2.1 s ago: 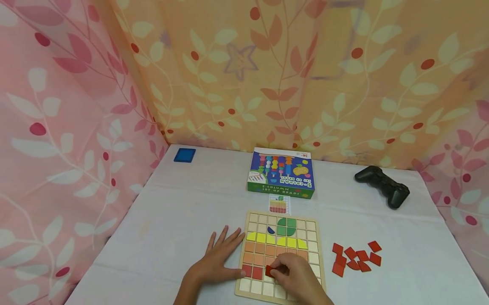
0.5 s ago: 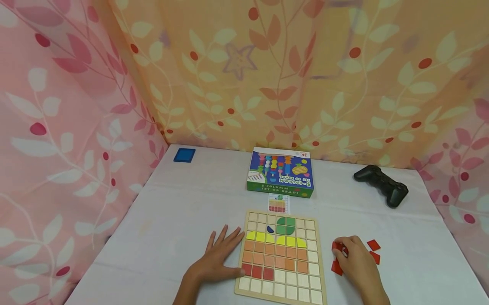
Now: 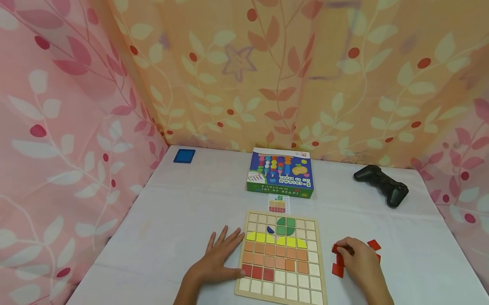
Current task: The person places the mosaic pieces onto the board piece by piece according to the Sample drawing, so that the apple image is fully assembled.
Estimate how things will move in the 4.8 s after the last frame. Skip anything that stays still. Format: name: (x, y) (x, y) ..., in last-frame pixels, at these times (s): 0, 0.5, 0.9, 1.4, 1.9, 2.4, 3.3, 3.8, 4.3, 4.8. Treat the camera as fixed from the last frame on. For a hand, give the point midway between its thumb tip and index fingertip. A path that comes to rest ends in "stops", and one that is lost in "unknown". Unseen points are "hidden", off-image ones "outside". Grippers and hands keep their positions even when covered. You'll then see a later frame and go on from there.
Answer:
red square tile: (337, 249) (327, 249) (309, 251) (282, 267) (279, 276) stops
red square tile: (349, 251) (349, 251) (349, 251) (349, 251) (349, 251) (349, 251) (350, 252) (346, 252) (313, 257) (291, 279)
right hand: (339, 250) (329, 250) (311, 252) (280, 268) (274, 281) (335, 250) (346, 254) (342, 252) (311, 258) (287, 280)

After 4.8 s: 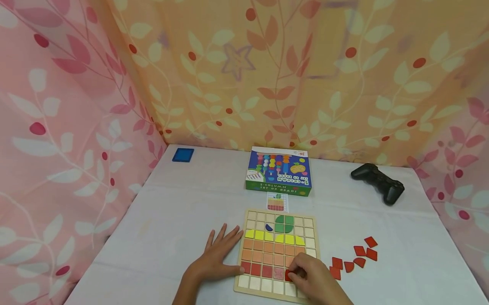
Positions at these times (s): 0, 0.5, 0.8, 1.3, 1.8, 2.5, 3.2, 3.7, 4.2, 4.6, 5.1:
red square tile: (360, 251) (360, 251) (360, 251) (359, 250) (359, 249) (325, 253) (302, 277) stops
red square tile: (371, 241) (371, 241) (371, 241) (371, 241) (371, 241) (371, 241) (371, 241) (371, 241) (371, 241) (366, 240) (346, 231)
red square tile: (371, 254) (371, 254) (371, 254) (371, 254) (371, 254) (371, 254) (371, 254) (371, 254) (362, 249) (356, 246) (349, 242)
right hand: (286, 277) (282, 281) (287, 278) (357, 253) (358, 254) (325, 254) (297, 280) (304, 268) (372, 248) (366, 245) (349, 242)

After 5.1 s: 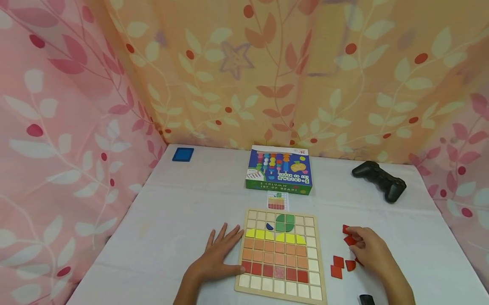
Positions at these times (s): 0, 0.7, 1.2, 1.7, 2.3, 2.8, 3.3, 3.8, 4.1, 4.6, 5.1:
red square tile: (350, 241) (341, 234) stops
red quarter-circle tile: (361, 261) (361, 260) (355, 254) (323, 243) (251, 274) (241, 280) (242, 278) (245, 280) stops
right hand: (350, 241) (362, 263) (354, 259) (320, 244) (247, 276) (239, 282) (241, 283) (243, 286) (244, 285) (260, 279) (341, 243)

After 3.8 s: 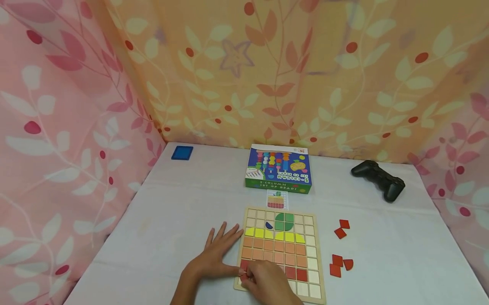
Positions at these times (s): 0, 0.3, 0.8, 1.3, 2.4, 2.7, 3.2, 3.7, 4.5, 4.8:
red square tile: (340, 233) (340, 233) (340, 233) (340, 233) (305, 248) (270, 260) (255, 281) stops
right hand: (242, 285) (243, 284) (259, 277) (339, 242) (306, 248) (268, 262) (252, 283) (255, 281) (339, 230) (340, 236)

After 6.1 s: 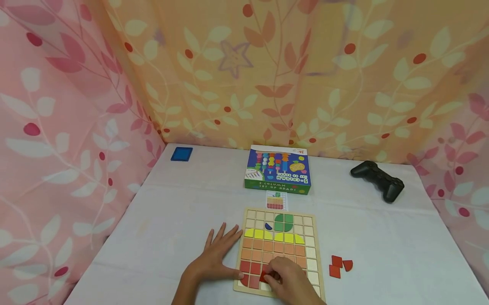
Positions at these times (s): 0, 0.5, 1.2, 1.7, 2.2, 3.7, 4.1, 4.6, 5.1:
red square tile: (265, 277) (264, 285) (263, 289) (263, 288) (265, 284) stops
red square tile: (335, 271) (335, 271) (335, 271) (335, 271) (335, 271) (330, 270) (317, 264) (277, 284) (277, 286)
right hand: (263, 280) (261, 294) (259, 283) (258, 289) (256, 292) (330, 275) (316, 268) (273, 287) (272, 287)

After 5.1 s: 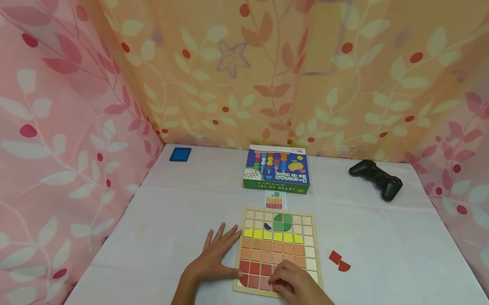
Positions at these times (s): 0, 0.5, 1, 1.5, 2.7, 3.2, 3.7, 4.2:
red square tile: (335, 258) (337, 253) (337, 252) (324, 251) (289, 287) stops
red quarter-circle tile: (344, 266) hidden hidden hidden (345, 264) (336, 266) (299, 284) (300, 288)
right hand: (271, 287) (333, 255) (333, 255) (322, 252) (342, 268) (329, 270) (290, 290) (290, 294)

